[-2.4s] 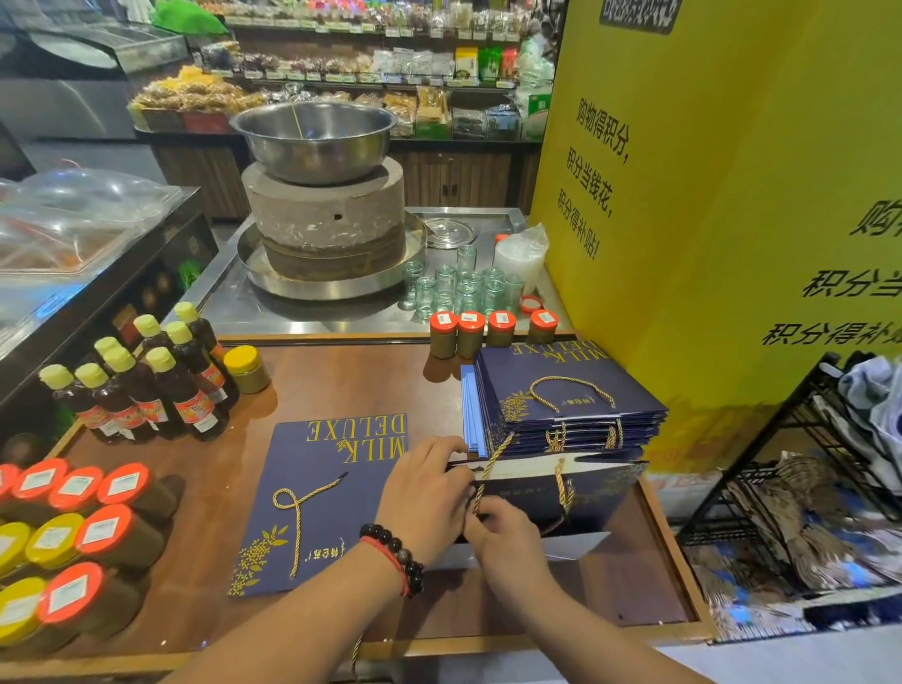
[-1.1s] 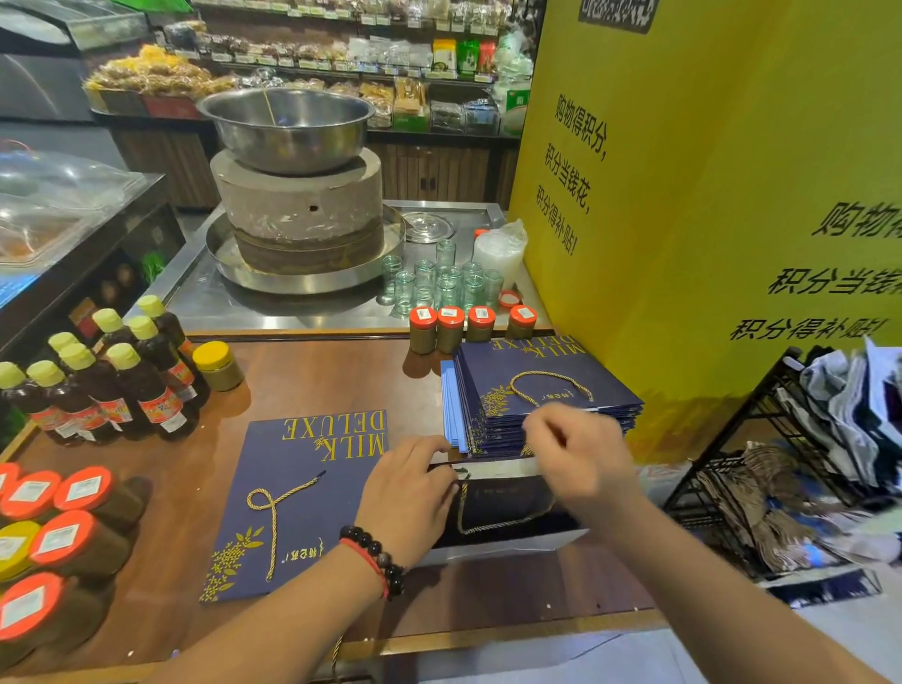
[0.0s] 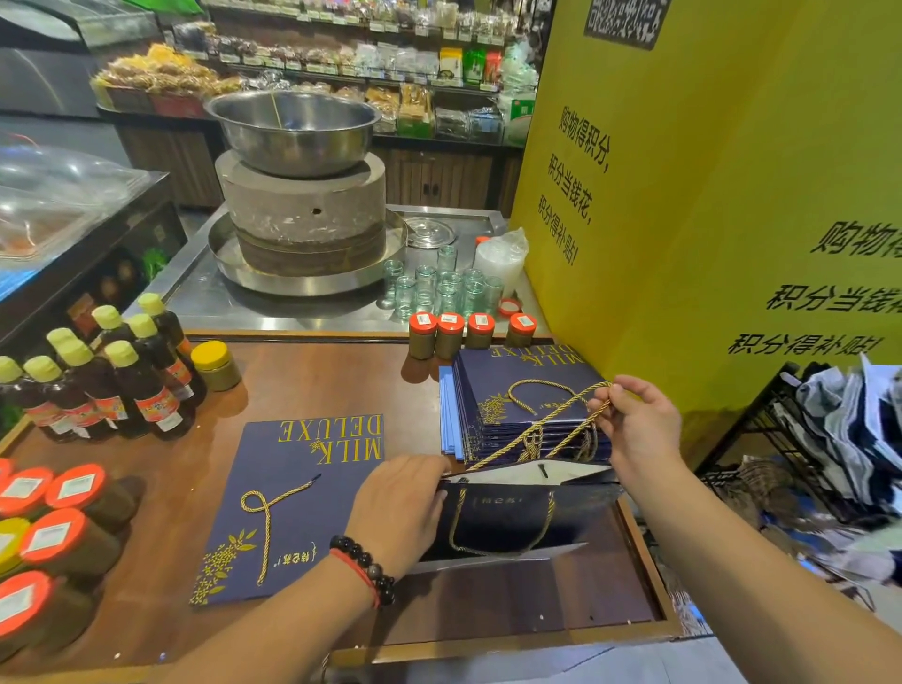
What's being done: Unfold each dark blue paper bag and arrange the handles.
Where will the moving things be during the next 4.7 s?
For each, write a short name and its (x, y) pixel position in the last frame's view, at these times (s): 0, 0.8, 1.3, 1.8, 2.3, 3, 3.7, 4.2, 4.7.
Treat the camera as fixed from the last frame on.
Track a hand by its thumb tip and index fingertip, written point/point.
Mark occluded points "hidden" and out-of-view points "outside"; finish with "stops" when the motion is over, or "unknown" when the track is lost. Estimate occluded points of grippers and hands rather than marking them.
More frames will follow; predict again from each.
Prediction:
dark blue paper bag with gold rope handles: (514, 513) (510, 514) (504, 529) (498, 551) (500, 556) (504, 557) (523, 597) (551, 579) (580, 465)
left hand: (449, 495)/(449, 477) (450, 501)/(457, 496) (447, 606)/(463, 602) outside/(465, 666) outside/(485, 641) outside/(446, 654) (438, 669)/(436, 663) (446, 659)/(447, 648) (490, 522)/(491, 523)
right hand: (613, 392)/(615, 381) (560, 478)/(553, 474) (579, 591)/(569, 585) (556, 677)/(544, 661) outside/(493, 662) outside/(573, 639) (599, 638)/(600, 652) (636, 638)/(641, 632) (655, 506)/(659, 500)

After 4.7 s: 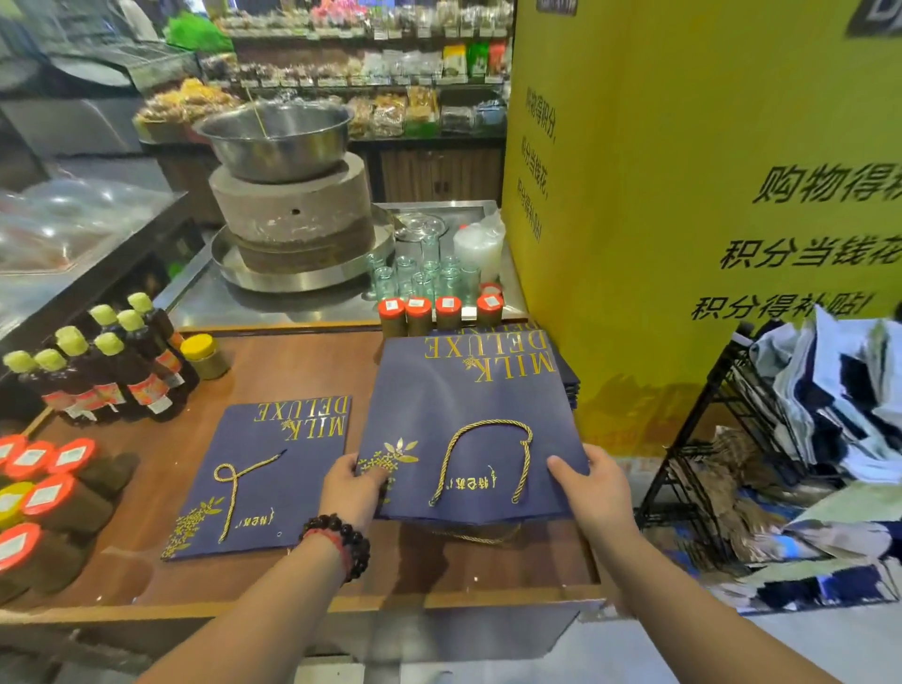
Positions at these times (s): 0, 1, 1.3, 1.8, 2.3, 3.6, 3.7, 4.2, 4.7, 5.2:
dark blue paper bag with gold rope handles: (472, 419) (497, 378) (493, 380) (495, 376) (501, 363) (517, 357) stops
dark blue paper bag with gold rope handles: (265, 472) (265, 472) (265, 472) (265, 472) (265, 472) (289, 475) (290, 477) (309, 453) (322, 461) (312, 491)
left hand: (382, 471)/(380, 471) (440, 376)/(430, 382) (445, 379)/(434, 385) (443, 378)/(429, 380) (421, 386)/(414, 373) (199, 552)/(197, 522) (204, 537)/(196, 517) (208, 476)/(220, 470) (216, 467)/(224, 467) (201, 454)/(203, 457)
right hand: (551, 458)/(560, 454) (564, 372)/(559, 372) (565, 368)/(564, 370) (560, 366)/(565, 369) (506, 366)/(505, 355) (316, 505)/(343, 498) (322, 494)/(331, 499) (360, 459)/(355, 462) (383, 456)/(376, 456) (275, 444)/(231, 448)

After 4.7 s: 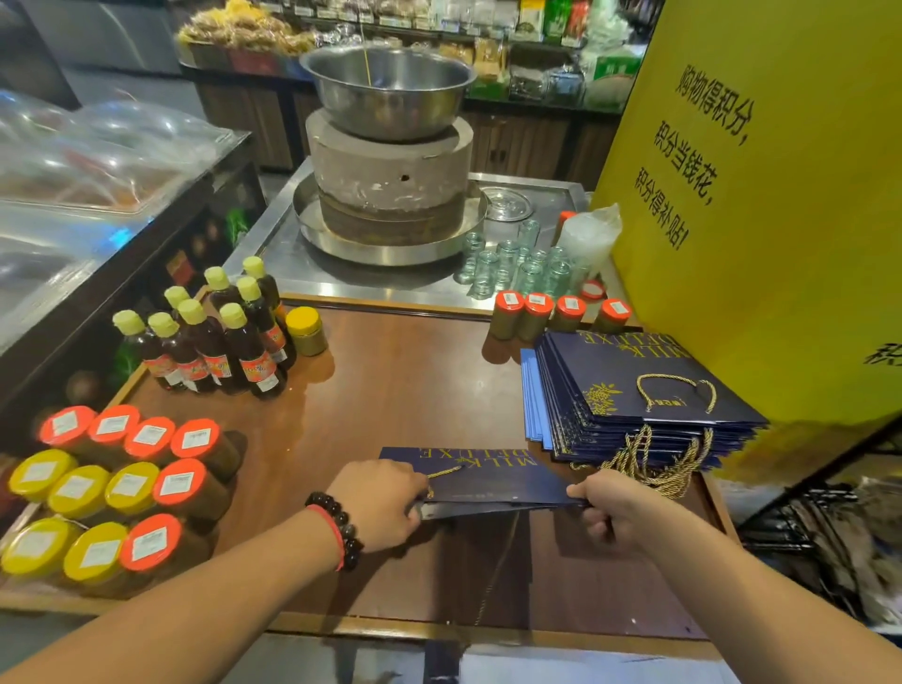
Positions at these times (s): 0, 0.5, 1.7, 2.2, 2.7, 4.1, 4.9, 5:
dark blue paper bag with gold rope handles: (476, 479) (490, 523) (462, 493) (467, 490) (473, 495) (477, 505) stops
left hand: (420, 500)/(419, 496) (434, 497)/(431, 498) (419, 443)/(474, 411) (487, 427)/(493, 419) (505, 428)/(493, 437) (501, 444)/(494, 448) (512, 437)/(511, 437) (511, 435)/(514, 434)
right hand: (577, 495)/(576, 496) (494, 483)/(435, 479) (587, 431)/(603, 441) (604, 417)/(611, 427) (516, 423)/(511, 419) (535, 441)/(533, 434) (515, 429)/(500, 360) (520, 429)/(503, 361)

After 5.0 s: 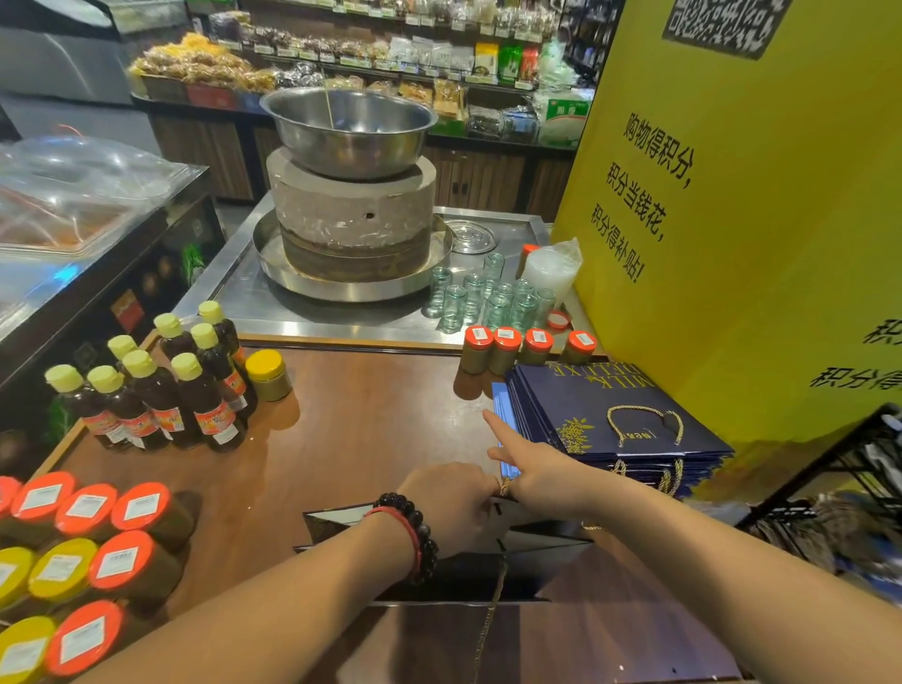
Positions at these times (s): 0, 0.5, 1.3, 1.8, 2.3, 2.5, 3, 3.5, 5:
dark blue paper bag with gold rope handles: (458, 564) (451, 567) (452, 562) (438, 564) (445, 535) (445, 529) (436, 530) (440, 526) (449, 528)
left hand: (489, 490)/(492, 487) (490, 484)/(487, 472) (504, 505)/(483, 493) (475, 468)/(473, 477) (486, 458)/(487, 446) (461, 457)/(477, 442) (416, 522)/(409, 517) (379, 507)/(381, 500) (391, 516)/(388, 519)
right hand: (499, 482)/(478, 410) (504, 513)/(512, 516) (497, 490)/(501, 512) (505, 502)/(509, 535) (525, 538)/(516, 559) (528, 538)/(512, 545) (474, 561)/(474, 547) (521, 640)/(515, 656) (408, 521)/(406, 513)

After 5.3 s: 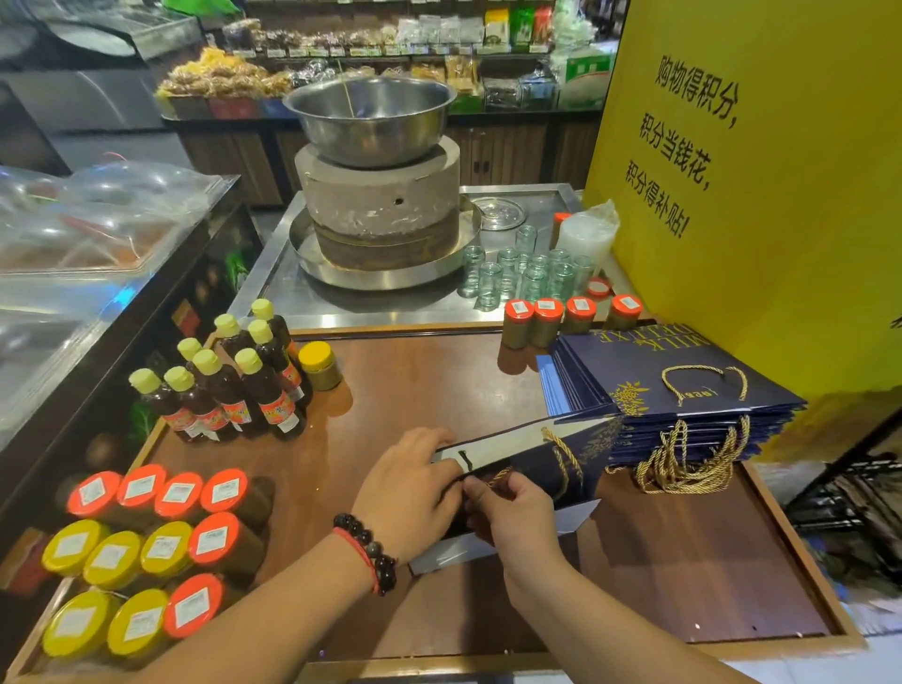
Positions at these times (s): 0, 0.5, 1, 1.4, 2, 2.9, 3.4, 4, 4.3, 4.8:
dark blue paper bag with gold rope handles: (514, 482) (507, 479) (498, 514) (493, 516) (503, 516) (503, 505) (518, 498) (516, 500) (514, 498) (511, 506)
left hand: (461, 479)/(459, 475) (469, 490)/(459, 479) (470, 489)/(463, 488) (460, 486)/(474, 487) (462, 499)/(458, 499) (460, 498)/(466, 485) (460, 484)/(469, 479) (456, 482)/(462, 481) (457, 478)/(465, 472) (459, 493)/(467, 475)
right hand: (469, 479)/(468, 473) (495, 487)/(482, 513) (472, 470)/(487, 491) (478, 469)/(481, 492) (530, 423)/(517, 433) (537, 436)/(524, 447) (465, 501)/(458, 512) (443, 600)/(438, 599) (455, 612)/(445, 613) (531, 422)/(525, 434)

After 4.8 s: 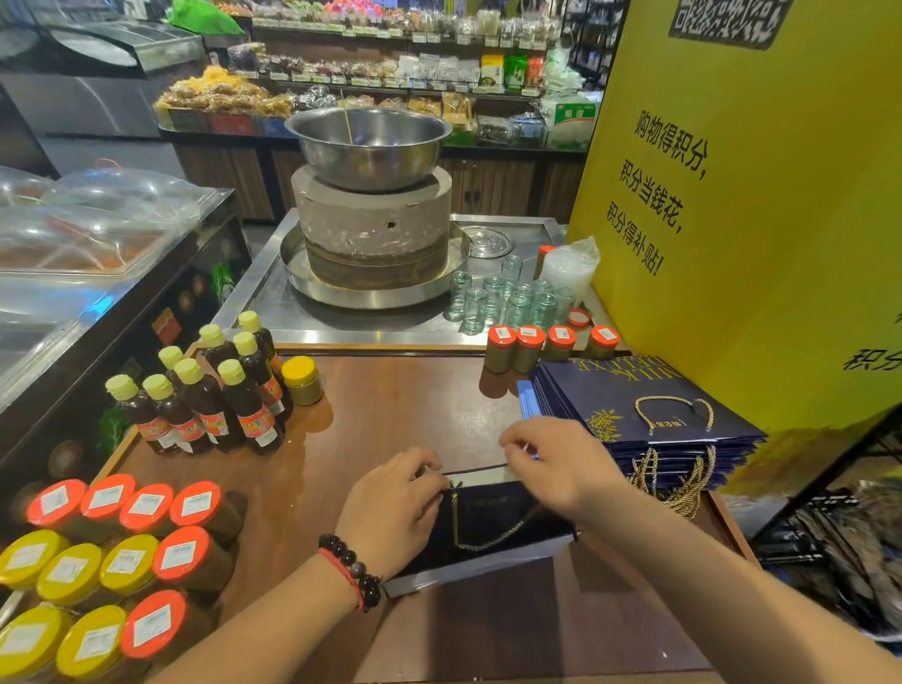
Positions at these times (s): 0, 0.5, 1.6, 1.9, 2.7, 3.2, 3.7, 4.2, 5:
dark blue paper bag with gold rope handles: (486, 525) (489, 529) (491, 525) (491, 543) (470, 482) (460, 514) (458, 519) stops
left hand: (435, 511)/(445, 493) (438, 516)/(447, 503) (434, 504)/(451, 488) (443, 499)/(452, 489) (413, 546)/(417, 533) (417, 636)/(431, 574) (437, 673)/(438, 621) (405, 667)/(407, 618) (377, 588)/(380, 588)
right hand: (509, 442)/(502, 454) (532, 455)/(512, 442) (618, 427)/(604, 407) (547, 429)/(555, 418) (533, 525)/(508, 519) (515, 641)/(496, 597) (450, 672)/(455, 631) (485, 663)/(489, 631) (532, 587)/(532, 584)

